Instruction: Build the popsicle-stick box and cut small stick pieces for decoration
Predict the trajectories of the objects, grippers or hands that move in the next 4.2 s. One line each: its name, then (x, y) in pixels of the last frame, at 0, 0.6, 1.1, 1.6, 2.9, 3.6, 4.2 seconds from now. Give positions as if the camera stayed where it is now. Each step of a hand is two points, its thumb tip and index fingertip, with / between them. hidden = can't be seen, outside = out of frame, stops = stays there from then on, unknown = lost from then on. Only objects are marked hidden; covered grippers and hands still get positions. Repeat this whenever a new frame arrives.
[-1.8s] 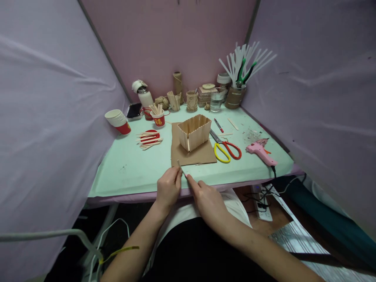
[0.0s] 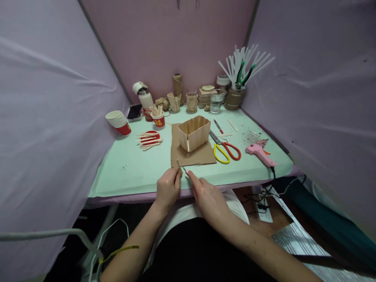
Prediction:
pink craft knife: (187, 174) (186, 178) (186, 173) (186, 178) (187, 177) (201, 169) (204, 169)
right hand: (197, 186)/(188, 172) (198, 189)/(188, 175) (196, 186)/(187, 171) (198, 189)/(188, 175) (199, 189)/(189, 175) (190, 179)/(197, 181) (192, 178)/(199, 180)

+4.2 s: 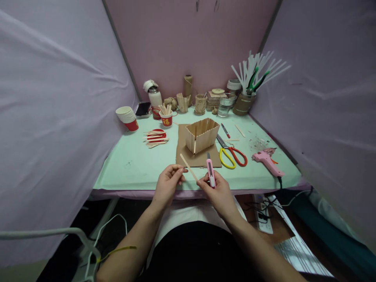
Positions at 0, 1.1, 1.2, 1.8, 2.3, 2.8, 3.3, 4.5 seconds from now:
pink craft knife: (211, 172) (191, 177) (192, 177) (192, 178) (190, 176) (191, 177) stops
right hand: (198, 179)/(204, 182) (198, 187)/(193, 172) (198, 188)/(192, 172) (201, 190)/(194, 174) (199, 188)/(192, 172) (199, 189)/(193, 172) (198, 189)/(193, 173) (201, 192)/(192, 175)

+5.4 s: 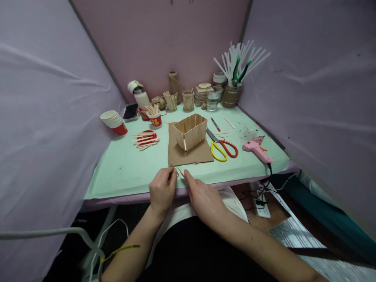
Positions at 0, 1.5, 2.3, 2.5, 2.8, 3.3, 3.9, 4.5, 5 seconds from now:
pink craft knife: (183, 175) (194, 172) (193, 170) (195, 164) (189, 171) (181, 175) stops
wooden popsicle stick: (176, 170) (177, 172) (184, 178) (175, 166) (169, 164) (172, 165) (172, 164) (164, 162) (171, 164)
left hand: (175, 171)/(176, 171) (171, 164)/(171, 167) (184, 176)/(182, 176) (184, 175)/(182, 172) (175, 169)/(177, 169) stops
right hand: (194, 187)/(185, 172) (186, 181)/(193, 182) (187, 175)/(189, 173) (186, 171)/(191, 169) (189, 176)/(189, 166) (188, 182)/(182, 173) (192, 185)/(183, 173) stops

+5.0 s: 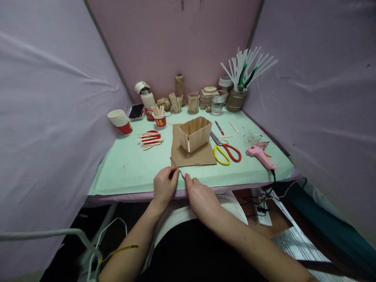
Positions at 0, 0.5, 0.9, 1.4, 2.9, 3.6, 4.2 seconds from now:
pink craft knife: (184, 177) (234, 130) (225, 129) (228, 134) stops
wooden popsicle stick: (175, 164) (169, 158) (180, 165) (194, 179) (187, 146) stops
left hand: (177, 170)/(178, 171) (179, 170)/(178, 170) (187, 176)/(186, 176) (195, 185)/(194, 180) (191, 153)/(191, 154) (180, 152)/(181, 154) (183, 155)/(184, 155)
right hand: (195, 187)/(186, 174) (234, 136)/(237, 130) (227, 130)/(230, 129) (198, 171)/(191, 172) (190, 141)/(190, 144) (190, 138)/(189, 142) (189, 139)/(189, 143)

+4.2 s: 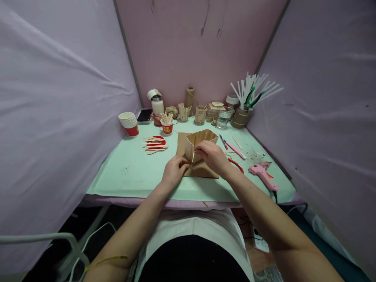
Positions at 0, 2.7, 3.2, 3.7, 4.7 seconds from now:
wooden popsicle stick: (193, 157) (196, 148) (197, 148) (194, 155) (193, 156)
right hand: (197, 149)/(195, 153) (202, 156)/(194, 146) (202, 154)/(193, 146) (204, 150)/(201, 152) (197, 149)/(194, 152)

